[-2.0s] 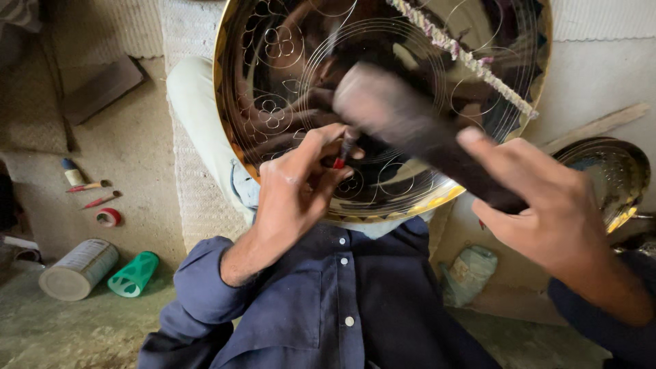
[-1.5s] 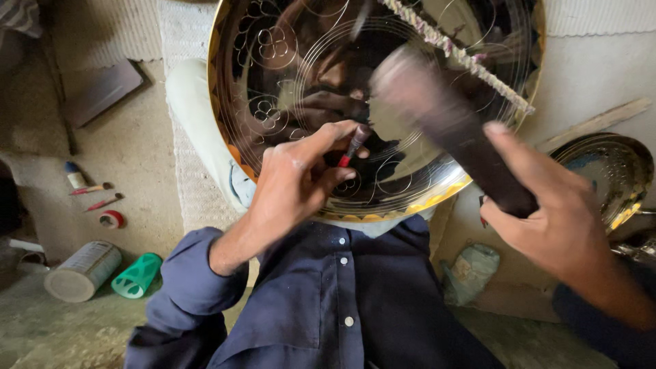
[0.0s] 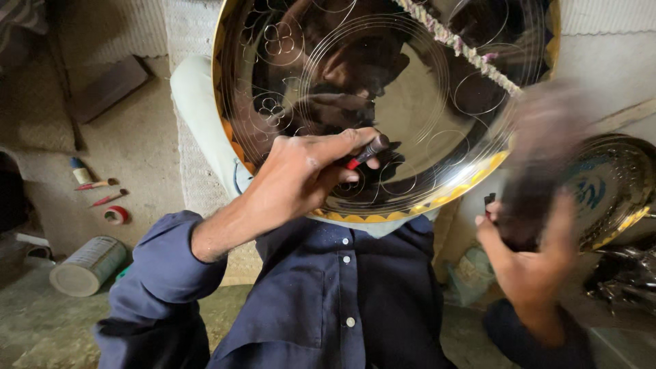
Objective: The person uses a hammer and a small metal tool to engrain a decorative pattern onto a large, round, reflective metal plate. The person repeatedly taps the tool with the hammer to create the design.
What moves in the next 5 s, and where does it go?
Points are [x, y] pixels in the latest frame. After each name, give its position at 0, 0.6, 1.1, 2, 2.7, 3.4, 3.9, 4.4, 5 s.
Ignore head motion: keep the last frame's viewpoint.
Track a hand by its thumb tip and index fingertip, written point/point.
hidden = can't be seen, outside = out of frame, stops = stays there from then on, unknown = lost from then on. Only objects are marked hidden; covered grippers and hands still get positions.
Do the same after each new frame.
dark wooden mallet: [536, 169] [420, 135] [413, 124] [472, 198] [505, 188] [442, 158] [441, 145] [482, 138] [428, 111]
small metal chisel with red band: [359, 159] [329, 150] [320, 152] [379, 185] [366, 168] [344, 157] [339, 157] [356, 160] [325, 155]
left hand: [336, 174]/[378, 128] [332, 160]/[330, 115] [329, 159]/[311, 124] [353, 192]/[406, 165] [346, 183]/[385, 140] [336, 172]/[352, 130] [341, 174]/[338, 138] [347, 178]/[372, 134] [334, 170]/[318, 140]
right hand: [477, 217]/[522, 187] [478, 183]/[449, 116] [479, 171]/[439, 94] [451, 247]/[488, 201] [466, 236]/[535, 194] [486, 207]/[483, 137] [472, 201]/[473, 128] [488, 207]/[516, 133] [482, 176]/[449, 105]

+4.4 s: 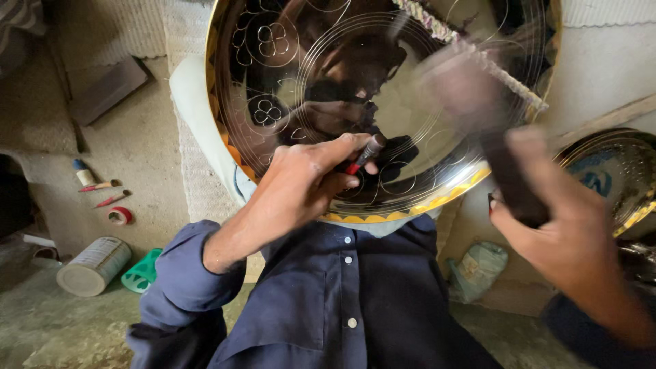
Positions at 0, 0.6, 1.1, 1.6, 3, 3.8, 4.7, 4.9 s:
dark wooden mallet: [487, 138] [432, 111] [477, 73] [430, 137] [466, 154] [398, 91] [385, 96] [403, 93]
small metal chisel with red band: [359, 162] [327, 156] [324, 157] [335, 159] [337, 155] [318, 154] [320, 159] [330, 158]
left hand: [350, 180]/[375, 136] [335, 171]/[319, 142] [339, 169]/[315, 136] [344, 171]/[328, 138] [345, 171]/[333, 116] [329, 166]/[307, 131] [338, 164]/[304, 141] [344, 168]/[316, 141]
right hand: [492, 208]/[521, 134] [486, 178]/[453, 105] [509, 155]/[529, 61] [487, 183]/[452, 103] [492, 207]/[506, 152] [482, 151]/[421, 78] [487, 147]/[423, 69] [488, 158]/[429, 83]

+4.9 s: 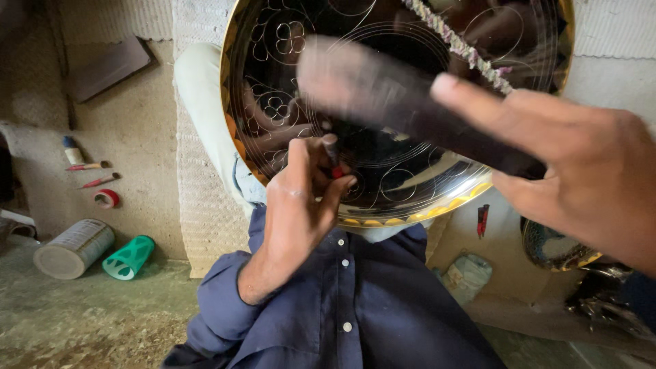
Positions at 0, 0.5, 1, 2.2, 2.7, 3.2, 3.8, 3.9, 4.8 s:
dark wooden mallet: [415, 108] [462, 173] [489, 216] [556, 308] [480, 271] [450, 247] [533, 300] [528, 296] [458, 237]
small metal chisel with red band: [335, 166] [373, 177] [396, 204] [407, 217] [399, 240] [396, 238] [405, 232] [404, 232] [399, 225]
left hand: [348, 178]/[323, 148] [364, 192]/[380, 150] [374, 214]/[427, 189] [384, 223]/[439, 213] [379, 249]/[434, 255] [375, 244]/[421, 255] [388, 242]/[442, 236] [388, 243]/[443, 239] [375, 221]/[436, 221]
right hand: [494, 179]/[443, 100] [510, 221]/[498, 149] [472, 259]/[509, 214] [475, 271]/[500, 276] [447, 266]/[475, 266] [439, 265]/[477, 264] [462, 273]/[548, 294] [457, 269]/[529, 281] [452, 266]/[496, 247]

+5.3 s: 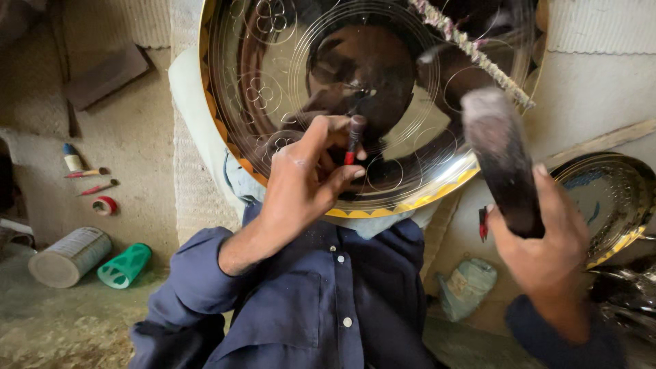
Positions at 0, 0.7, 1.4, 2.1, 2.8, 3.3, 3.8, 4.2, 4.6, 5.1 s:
dark wooden mallet: [502, 164] [464, 123] [499, 187] [609, 100] [481, 152] [534, 214] [500, 221] [498, 230] [572, 220] [474, 152]
small metal chisel with red band: [352, 150] [361, 153] [392, 183] [355, 147] [389, 160] [404, 194] [407, 187] [404, 198] [402, 185] [347, 145]
left hand: [358, 171]/[349, 124] [362, 172]/[363, 128] [374, 197]/[417, 161] [364, 163]/[353, 116] [379, 169]/[415, 129] [368, 189]/[435, 182] [375, 179]/[450, 172] [370, 192]/[447, 192] [361, 184]/[439, 171] [357, 161]/[343, 120]
right hand: [497, 208]/[546, 174] [519, 181]/[492, 97] [492, 240]/[522, 183] [532, 174]/[564, 151] [513, 208]/[527, 130] [471, 246]/[523, 216] [469, 249]/[526, 227] [473, 250]/[525, 239] [483, 238]/[555, 218] [508, 198]/[517, 153]

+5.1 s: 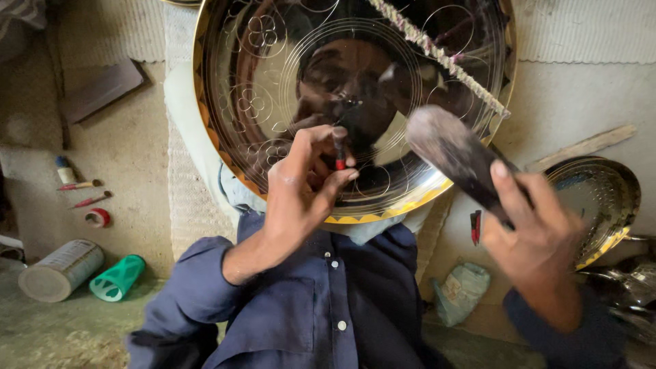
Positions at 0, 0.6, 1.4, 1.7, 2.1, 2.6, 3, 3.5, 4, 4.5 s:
dark wooden mallet: [463, 164] [427, 129] [449, 113] [533, 83] [443, 114] [615, 97] [456, 139] [500, 137] [479, 139] [507, 130]
small metal chisel with red band: [340, 157] [350, 161] [333, 135] [336, 138] [358, 139] [363, 145] [373, 152] [381, 159] [365, 140] [374, 152]
left hand: [350, 172]/[337, 133] [352, 174]/[348, 133] [346, 145]/[322, 111] [349, 148]/[327, 113] [359, 150]/[359, 115] [363, 154]/[371, 118] [365, 157]/[387, 115] [366, 169]/[398, 130] [364, 149]/[381, 115] [356, 161]/[391, 126]
right hand: [497, 208]/[503, 165] [494, 174]/[456, 116] [523, 162]/[489, 102] [514, 162]/[502, 103] [518, 175]/[486, 101] [545, 176]/[553, 167] [504, 184]/[505, 117] [507, 193]/[525, 135] [505, 188]/[512, 133] [515, 184]/[503, 153]

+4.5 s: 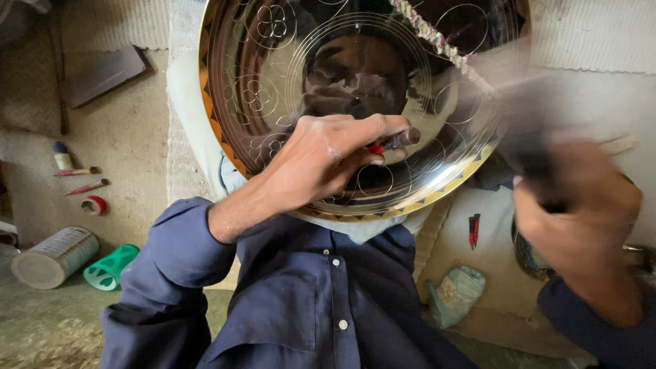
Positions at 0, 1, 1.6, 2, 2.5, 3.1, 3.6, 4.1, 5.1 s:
dark wooden mallet: [518, 128] [434, 107] [442, 102] [554, 196] [461, 220] [532, 192] [560, 194] [586, 184] [464, 167]
small metal chisel with red band: [384, 146] [344, 143] [347, 144] [148, 136] [218, 66] [338, 110] [356, 127] [355, 127] [380, 146]
left hand: [365, 155]/[404, 119] [351, 147]/[338, 120] [355, 151]/[340, 126] [193, 124]/[129, 125] [219, 75]/[225, 18] [348, 136]/[347, 84] [360, 144]/[366, 99] [355, 143]/[362, 99] [354, 149]/[395, 123]
right hand: [522, 182]/[514, 151] [534, 162]/[486, 85] [542, 171]/[486, 95] [508, 186]/[534, 167] [439, 215]/[453, 207] [439, 210]/[476, 191] [459, 231]/[504, 216] [498, 222]/[595, 189] [479, 218]/[513, 179]

